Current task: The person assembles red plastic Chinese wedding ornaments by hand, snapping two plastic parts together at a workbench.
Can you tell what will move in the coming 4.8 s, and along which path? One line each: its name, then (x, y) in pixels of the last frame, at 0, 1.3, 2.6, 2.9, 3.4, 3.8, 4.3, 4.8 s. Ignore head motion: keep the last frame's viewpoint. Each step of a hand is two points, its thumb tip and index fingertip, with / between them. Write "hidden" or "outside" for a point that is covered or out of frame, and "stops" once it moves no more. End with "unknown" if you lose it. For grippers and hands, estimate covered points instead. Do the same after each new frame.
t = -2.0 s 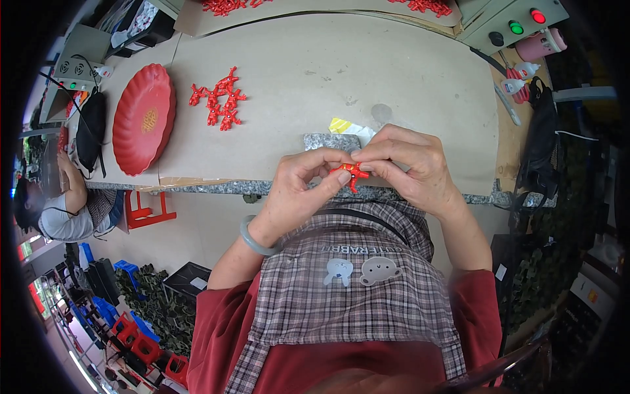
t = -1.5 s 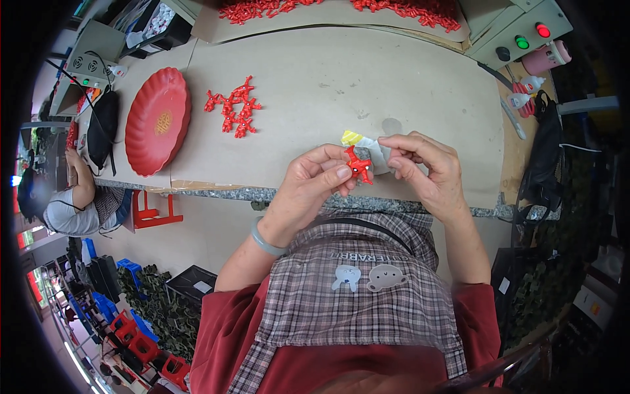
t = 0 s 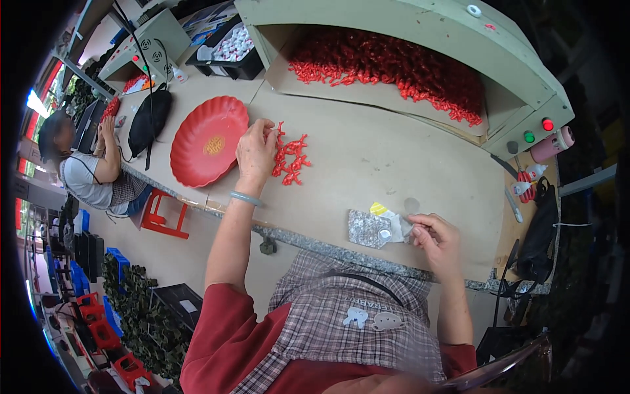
red plastic figurine body: hidden (345, 70) (335, 210) (350, 234) (341, 241) (344, 236) (357, 243) (355, 241)
small red plastic limb: hidden hidden (369, 208) (374, 235) (366, 243) (382, 242) (406, 240) (401, 236)
left hand: (273, 132)/(270, 125) (348, 76)/(342, 67) (352, 215)/(353, 198) (364, 236)/(368, 226) (358, 245)/(354, 238) (350, 250)/(360, 228) (357, 246)/(365, 237) (355, 246)/(364, 233)
right hand: (416, 228)/(411, 218) (423, 136)/(421, 129) (377, 205)/(372, 200) (385, 231)/(378, 230) (366, 247)/(365, 237) (382, 247)/(382, 240) (407, 241)/(406, 238) (404, 237)/(404, 234)

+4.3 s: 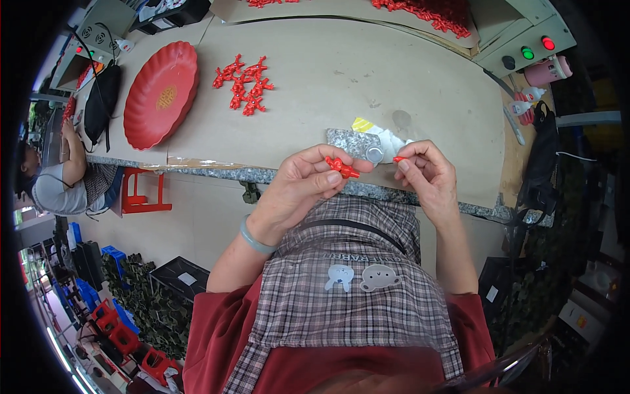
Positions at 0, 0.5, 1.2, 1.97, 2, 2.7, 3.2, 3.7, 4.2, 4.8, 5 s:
small red plastic limb: (400, 160) (393, 156) (383, 158) (382, 157) (382, 157) (391, 156) (397, 158) (393, 153) (379, 159) (366, 168) (364, 168)
left hand: (340, 171)/(349, 159) (338, 173)/(348, 155) (328, 167)/(343, 148) (328, 168)/(344, 156) (328, 168)/(345, 157) (333, 169)/(341, 153) (339, 174)/(349, 155) (342, 170)/(354, 155) (344, 169)/(354, 155) (349, 176)/(351, 159) (348, 175)/(350, 159)
right hand: (401, 161)/(400, 157) (397, 157)/(396, 153) (388, 159)/(388, 154) (391, 160)/(387, 152) (391, 161)/(386, 152) (396, 153)/(390, 150) (402, 155)/(392, 151) (400, 151)/(395, 147) (385, 166)/(376, 153) (376, 173)/(371, 164) (372, 175)/(370, 165)

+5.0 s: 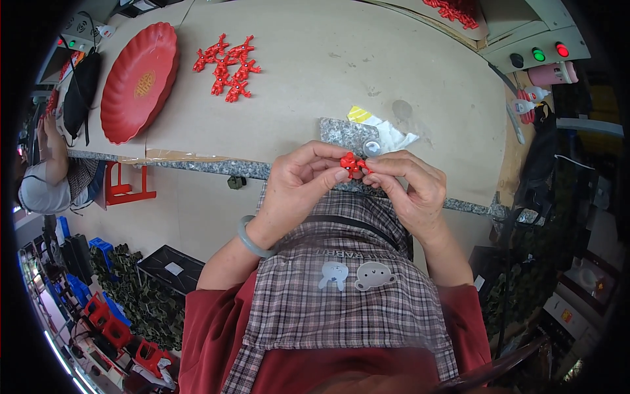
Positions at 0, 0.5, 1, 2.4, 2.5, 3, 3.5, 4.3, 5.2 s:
red plastic figurine body: (349, 164) (349, 166) (350, 167) (352, 187) (352, 187) (351, 188) (350, 187) (349, 186) (348, 183)
left hand: (344, 171)/(347, 153) (343, 171)/(350, 154) (343, 174)/(353, 156) (346, 188)/(352, 174) stops
right hand: (370, 172)/(369, 161) (366, 176)/(369, 165) (365, 178)/(368, 165) (363, 189)/(362, 185) (363, 190)/(362, 186) (362, 191)/(361, 187) (361, 191)/(360, 184) (359, 189)/(359, 183) (357, 187)/(357, 180)

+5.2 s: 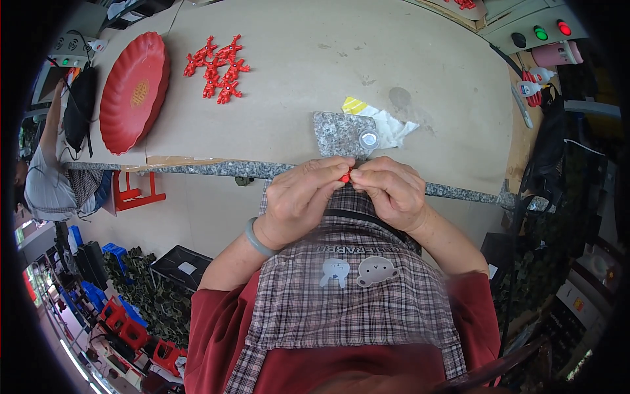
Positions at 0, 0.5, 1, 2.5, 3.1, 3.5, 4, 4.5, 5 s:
red plastic figurine body: (345, 177) (343, 170) (334, 159) (268, 136) (273, 129) (305, 149) (310, 149) (316, 153) (323, 143)
small red plastic limb: hidden hidden (347, 159) (279, 128) hidden hidden hidden hidden hidden
small red plastic limb: hidden hidden hidden hidden (311, 63) (331, 144) (345, 154) (360, 147) (373, 141)
right hand: (355, 181)/(355, 174) (355, 178)/(356, 167) (367, 165)/(369, 140) outside (315, 64)/(312, 56) (346, 143)/(333, 134) (349, 160)/(342, 145) (354, 162)/(353, 154) (376, 145)/(376, 137)

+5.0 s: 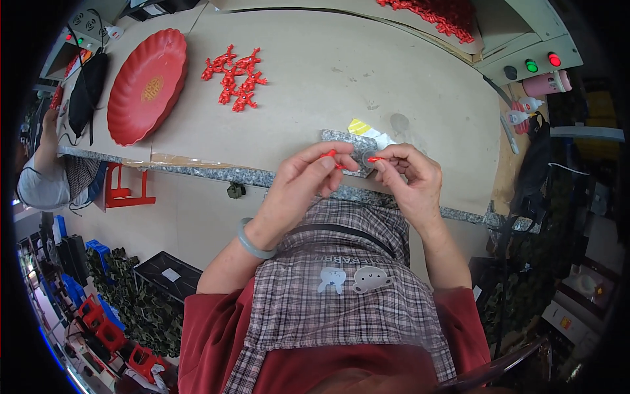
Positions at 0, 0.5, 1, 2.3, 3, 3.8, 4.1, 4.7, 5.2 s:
red plastic figurine body: (331, 158) (319, 159) (323, 161) (341, 166) (342, 165) (333, 164) (342, 167) (345, 171) (346, 174)
small red plastic limb: (375, 160) (384, 160) (379, 163) (390, 150) (394, 151) (393, 159) (395, 159) (374, 177) (365, 182)
left hand: (334, 159)/(352, 150) (323, 161)/(340, 147) (327, 166)/(342, 145) (341, 171)/(351, 149) (339, 170)/(349, 150) (329, 163)/(350, 142) (336, 168)/(350, 151) (347, 180)/(356, 162) (346, 182)/(353, 164)
right hand: (378, 163)/(378, 156) (388, 163)/(388, 156) (387, 167)/(385, 160) (394, 152)/(393, 148) (400, 154)/(394, 146) (401, 160)/(396, 154) (401, 163)/(397, 154) (380, 182)/(377, 171) (372, 185)/(370, 177)

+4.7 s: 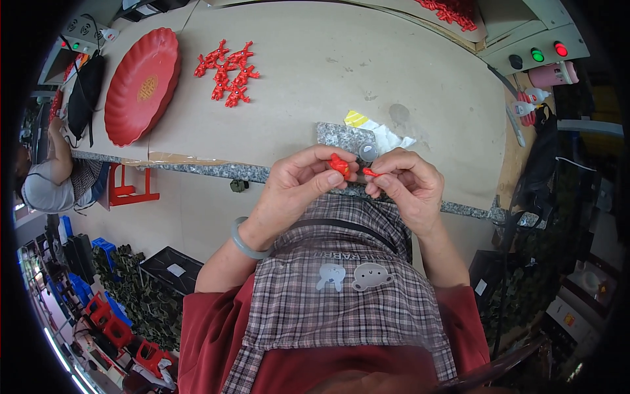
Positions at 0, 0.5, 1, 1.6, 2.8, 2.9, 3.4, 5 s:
red plastic figurine body: (340, 166) (341, 169) (345, 171) (349, 180) (353, 191) stops
small red plastic limb: (371, 172) (361, 177) (359, 180) (362, 186) (362, 195) stops
left hand: (342, 175)/(352, 157) (341, 178)/(348, 159) (345, 180)/(352, 163) (351, 188)/(358, 176) (354, 198)/(362, 186) unknown
right hand: (378, 177)/(374, 166) (368, 180)/(366, 172) (366, 183)/(364, 175) (370, 197)/(370, 187) (367, 204)/(369, 194) (367, 202)/(369, 194) stops

